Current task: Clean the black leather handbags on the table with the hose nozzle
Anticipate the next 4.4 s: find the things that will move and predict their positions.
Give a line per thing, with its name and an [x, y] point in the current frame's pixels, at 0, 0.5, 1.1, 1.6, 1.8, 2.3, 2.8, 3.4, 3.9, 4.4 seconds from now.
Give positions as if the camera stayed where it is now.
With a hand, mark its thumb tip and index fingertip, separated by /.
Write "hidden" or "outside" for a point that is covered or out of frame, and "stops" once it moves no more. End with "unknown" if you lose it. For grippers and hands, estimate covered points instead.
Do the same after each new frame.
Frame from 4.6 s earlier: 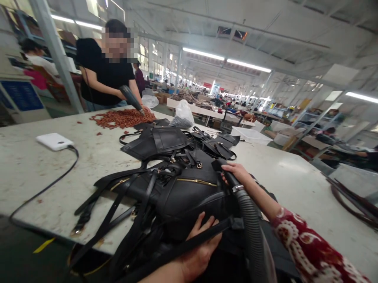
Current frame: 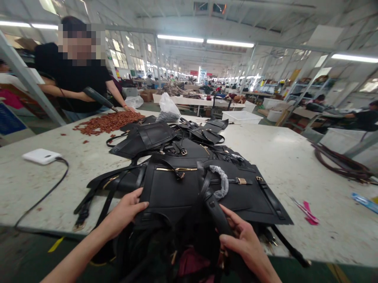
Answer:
black hose nozzle: [216, 215] [198, 230] [163, 256] [192, 222] [201, 213] [205, 200] [186, 182] [221, 205] [243, 212] [296, 218]
black leather handbag with gold zipper: [192, 189] [191, 192] [190, 192] [190, 189] [191, 189] [183, 195] [180, 203] [180, 223] [185, 221] [191, 147]
left hand: [154, 204]/[157, 189] [151, 201]/[157, 190] [155, 208]/[161, 198] [152, 191]/[147, 171] [168, 177]/[176, 168] [173, 164]/[172, 169] [173, 168]/[172, 172] [183, 187]/[185, 170] [193, 187]/[193, 185] [199, 164]/[196, 169]

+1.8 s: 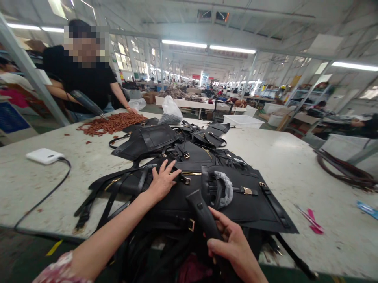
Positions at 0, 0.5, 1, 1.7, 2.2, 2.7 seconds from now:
black hose nozzle: [206, 219] [210, 205] [191, 186] [226, 211] [248, 219] [305, 227]
black leather handbag with gold zipper: [194, 193] [186, 199] [183, 207] [182, 228] [188, 227] [196, 151]
left hand: [172, 180]/[180, 172] [177, 167]/[175, 172] [176, 171]/[175, 175] [186, 191]/[188, 173] [196, 191]/[196, 189] [204, 168]/[201, 174]
right hand: [211, 246]/[207, 208] [213, 228]/[212, 195] [189, 198]/[192, 176] [229, 231]/[228, 201] [249, 231]/[245, 204] [321, 257]/[304, 217]

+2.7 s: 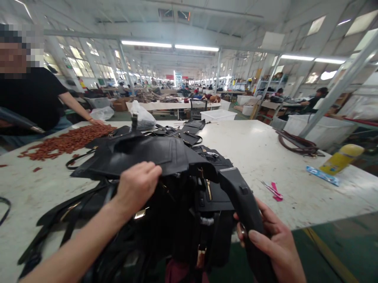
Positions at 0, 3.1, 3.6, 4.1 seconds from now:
black hose nozzle: [245, 206] hidden hidden [231, 231]
black leather handbag with gold zipper: [151, 157] [197, 130] stops
black leather handbag with gold zipper: [214, 185] [212, 180] [201, 183] [188, 186]
left hand: [158, 174]/[157, 180] [190, 162]/[188, 162] unknown

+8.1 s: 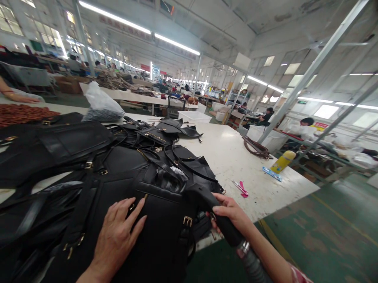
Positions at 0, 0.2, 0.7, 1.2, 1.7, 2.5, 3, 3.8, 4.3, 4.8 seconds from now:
black hose nozzle: [211, 206] [217, 212] [194, 206] [158, 180] [235, 185] [196, 236] [149, 219] [147, 178] [143, 173] [140, 169]
black leather handbag with gold zipper: [155, 232] [151, 234] [153, 236] [151, 242] [127, 146] [124, 203] [103, 205] [104, 215] [124, 193] [121, 218]
left hand: [143, 219]/[145, 202] [133, 205]/[128, 189] [144, 202]/[143, 190] [146, 205]/[143, 191] [145, 102]/[135, 104] [135, 237]/[144, 221] [129, 237]/[141, 226] [118, 187]/[120, 170] [130, 186]/[132, 173] [124, 184]/[127, 170]
right hand: [215, 210]/[206, 194] [220, 217]/[210, 199] [197, 216]/[187, 196] [152, 173]/[149, 166] [235, 188]/[228, 173] [209, 274]/[196, 223] [144, 235]/[143, 209] [137, 173]/[137, 171] unknown

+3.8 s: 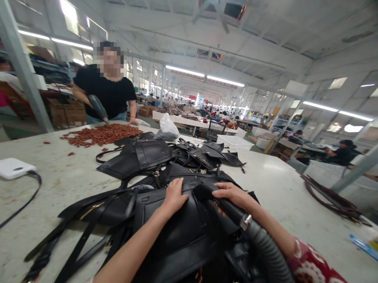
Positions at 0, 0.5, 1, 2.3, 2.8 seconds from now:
black hose nozzle: [220, 201] [215, 195] [211, 190] [167, 261] [196, 248]
black leather handbag with gold zipper: [177, 220] [188, 205] [188, 229] [184, 240] [184, 261]
left hand: [188, 199]/[189, 185] [194, 201]/[194, 189] [193, 198]/[193, 186] [148, 248]/[151, 236] outside

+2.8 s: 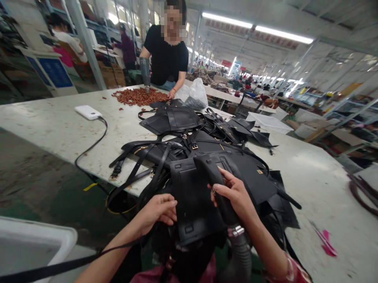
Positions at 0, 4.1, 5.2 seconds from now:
black hose nozzle: [217, 184] [251, 200] [259, 172]
black leather handbag with gold zipper: [204, 193] [220, 193] [221, 183]
left hand: [179, 203]/[178, 207] [188, 205]/[187, 197] [233, 163]/[233, 161]
right hand: [214, 187]/[214, 168] [249, 214]/[253, 197] [259, 174]/[255, 170]

